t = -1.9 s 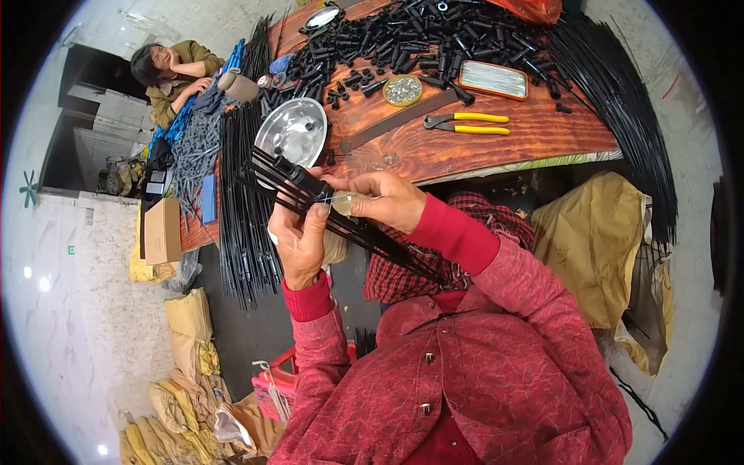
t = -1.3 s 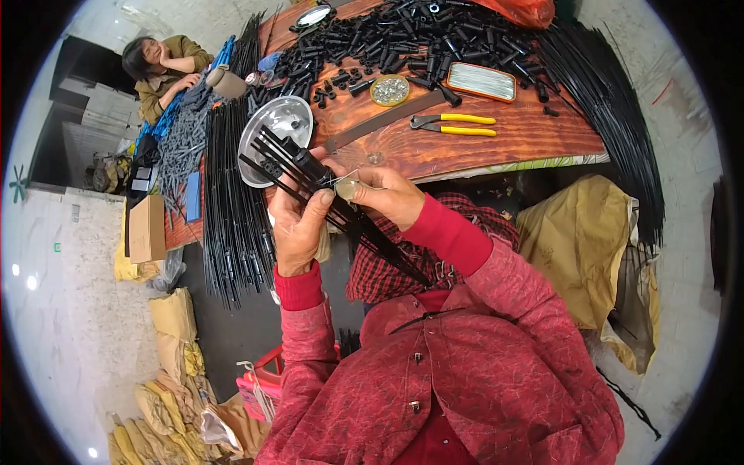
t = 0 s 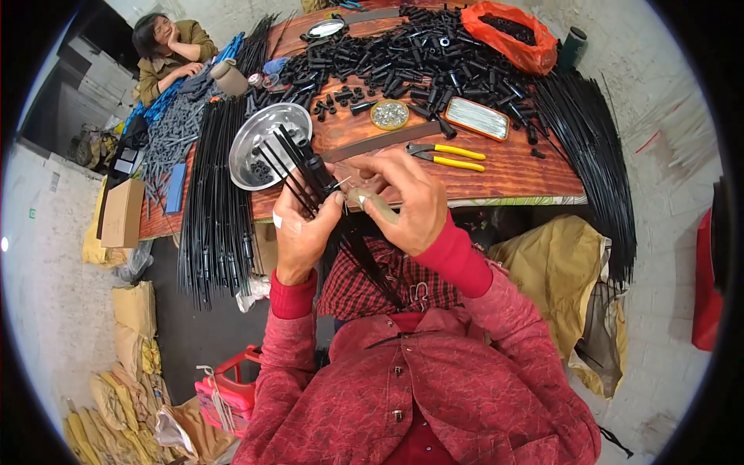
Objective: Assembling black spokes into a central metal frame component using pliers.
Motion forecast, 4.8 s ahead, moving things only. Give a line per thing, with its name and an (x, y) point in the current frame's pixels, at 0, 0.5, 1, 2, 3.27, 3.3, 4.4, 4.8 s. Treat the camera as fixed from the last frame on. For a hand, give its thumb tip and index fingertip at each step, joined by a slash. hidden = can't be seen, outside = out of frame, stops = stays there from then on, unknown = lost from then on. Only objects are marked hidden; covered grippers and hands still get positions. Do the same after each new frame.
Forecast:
black umbrella spoke assembly: (328, 192) (332, 186) (335, 189) (352, 180) (356, 193) (356, 193) (336, 200) (337, 202)
yellow-handled pliers: (438, 155) (438, 155) (438, 155) (445, 164) (433, 184) (434, 186) (414, 201) (411, 215)
left hand: (339, 192)/(328, 167) (344, 188)/(335, 167) (349, 194)/(340, 173) (363, 185)/(365, 173) (368, 193)/(368, 177) (367, 194)/(368, 179) (354, 205)/(349, 188) (355, 207)/(349, 189)
right hand: (369, 196)/(365, 172) (362, 192)/(366, 184) (367, 183)/(360, 187) (460, 180)/(463, 180) (463, 199)/(470, 180) (461, 202)/(468, 182) (434, 219)/(440, 217) (434, 224)/(456, 246)

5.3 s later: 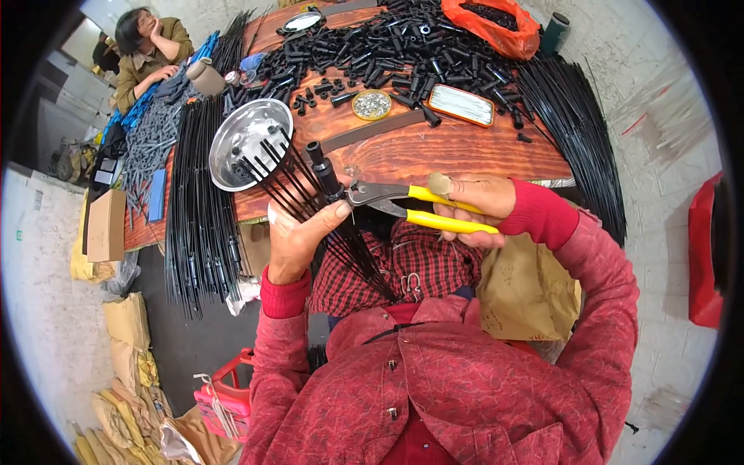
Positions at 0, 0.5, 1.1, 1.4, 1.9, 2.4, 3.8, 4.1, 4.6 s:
black umbrella spoke assembly: (329, 199) (330, 202) (317, 200) (313, 204) (315, 194) (308, 195) (317, 199) (316, 194) (326, 197)
yellow-handled pliers: (409, 205) (409, 208) (393, 221) (401, 197) (372, 164) (383, 201) (392, 214) (391, 194) (400, 213)
left hand: (347, 203)/(341, 184) (351, 210)/(347, 184) (331, 212)/(332, 182) (332, 209)/(325, 167) (334, 197)/(324, 164) (327, 196)/(318, 164) (339, 206)/(335, 180) (335, 200)/(331, 180) (345, 207)/(340, 183)
right hand: (437, 188)/(449, 235) (437, 185)/(447, 250) (423, 201)/(422, 264) (417, 223)/(406, 224) (371, 206)/(364, 171) (399, 216)/(386, 206) (407, 237)/(408, 238) (415, 224)/(414, 181) (427, 203)/(431, 253)

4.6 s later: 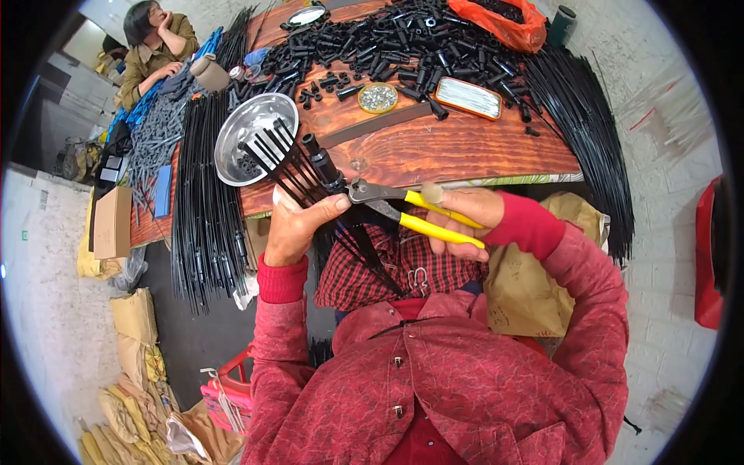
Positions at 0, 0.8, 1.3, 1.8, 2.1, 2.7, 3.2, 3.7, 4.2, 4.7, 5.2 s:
black umbrella spoke assembly: (329, 192) (322, 189) (319, 201) (321, 197) (326, 196) (331, 200) (329, 199) (324, 200) (324, 198) (320, 201) (317, 201)
yellow-handled pliers: (405, 207) (397, 185) (397, 212) (404, 202) (404, 199) (410, 195) (403, 192) (407, 192) (401, 192) (395, 198) (393, 201)
right hand: (431, 196)/(436, 247) (431, 215)/(423, 169) (425, 188)/(427, 257) (433, 220)/(425, 226) (436, 215)/(419, 215) (437, 209)/(432, 213) (433, 207)/(430, 211) (437, 209)/(419, 208) (434, 210)/(412, 207) (423, 216)/(404, 217) (419, 215)/(401, 218)

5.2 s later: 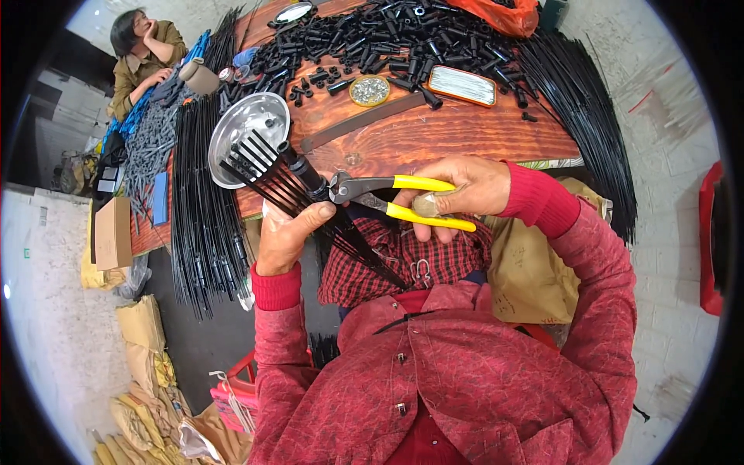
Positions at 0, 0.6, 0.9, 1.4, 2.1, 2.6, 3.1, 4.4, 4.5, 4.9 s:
black umbrella spoke assembly: (314, 199) (302, 201) (298, 199) (293, 193) (292, 175) (293, 172) (293, 172) (327, 175) (327, 175) (321, 181)
yellow-handled pliers: (392, 195) (376, 199) (372, 199) (394, 167) (374, 84) (366, 84) (355, 88) (370, 119) (371, 123) (378, 150)
left hand: (333, 206)/(328, 182) (321, 207)/(318, 180) (316, 209)/(313, 183) (311, 198)/(305, 173) (312, 178)/(303, 160) (309, 174)/(305, 158) (310, 171)/(307, 156) (347, 170)/(344, 158) (349, 171)/(346, 161) (351, 175)/(342, 166)
right hand: (418, 209)/(401, 212) (393, 210)/(383, 220) (384, 209)/(382, 225) (405, 200)/(393, 198) (388, 95)/(392, 89) (379, 99)/(389, 91) (372, 93)/(372, 89) (366, 154)/(362, 162) (366, 161)/(362, 168) (372, 176)/(375, 158)

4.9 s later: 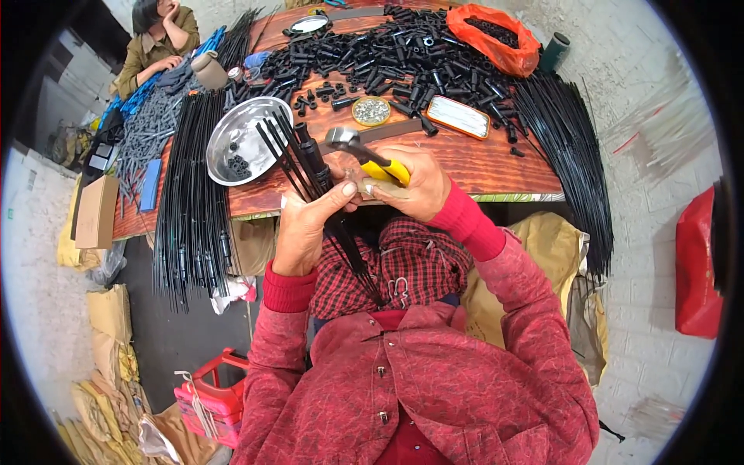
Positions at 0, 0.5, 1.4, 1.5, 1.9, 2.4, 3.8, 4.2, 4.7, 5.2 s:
yellow-handled pliers: (378, 165) (386, 156) (365, 184) (361, 191) (370, 179) (376, 182) (384, 141) (382, 141) (382, 141) (374, 148)
left hand: (351, 184)/(343, 175) (348, 191)/(340, 174) (354, 191)/(345, 174) (352, 192)/(342, 174) (356, 196)/(346, 177) (351, 187)/(346, 180) (341, 182)/(353, 155) stops
right hand: (370, 188)/(374, 172) (373, 187)/(364, 182) (377, 195)/(376, 174) (377, 196)/(376, 176) (376, 196)/(373, 176) (372, 196)/(374, 179) (364, 165)/(352, 168) (361, 165)/(349, 170) (359, 165)/(354, 179) (354, 166)/(349, 154)

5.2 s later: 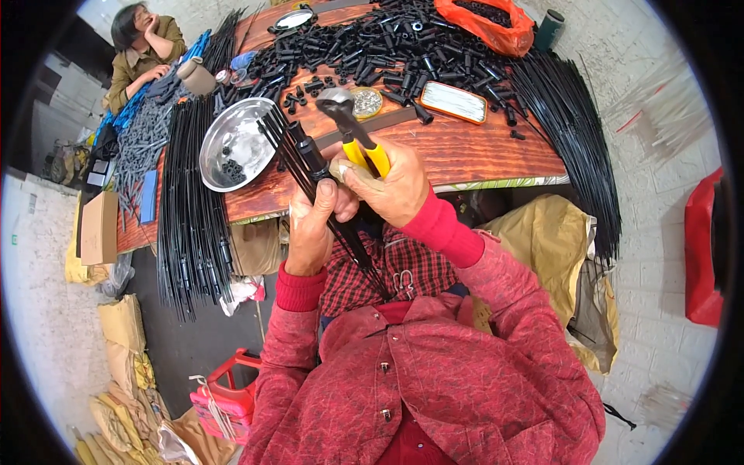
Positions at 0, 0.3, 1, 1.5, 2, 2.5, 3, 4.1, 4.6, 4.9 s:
yellow-handled pliers: (362, 145) (373, 144) (381, 185) (380, 185) (386, 178) (383, 186) (385, 173) (377, 177) (378, 187) (379, 186)
left hand: (326, 181)/(338, 150) (307, 182)/(333, 146) (304, 179)/(334, 162) (307, 179)/(336, 166) (321, 174)/(343, 154) (314, 183)/(337, 182) (320, 178)/(340, 168) (303, 181)/(338, 178) (287, 177)/(336, 164) (289, 176)/(338, 164)
right hand: (342, 167)/(337, 154) (366, 163)/(357, 172) (390, 201)/(381, 206) (387, 200)/(381, 206) (403, 184)/(400, 177) (386, 197)/(389, 214) (397, 187)/(403, 185) (385, 183)/(400, 175) (385, 203)/(392, 215) (379, 196)/(392, 214)

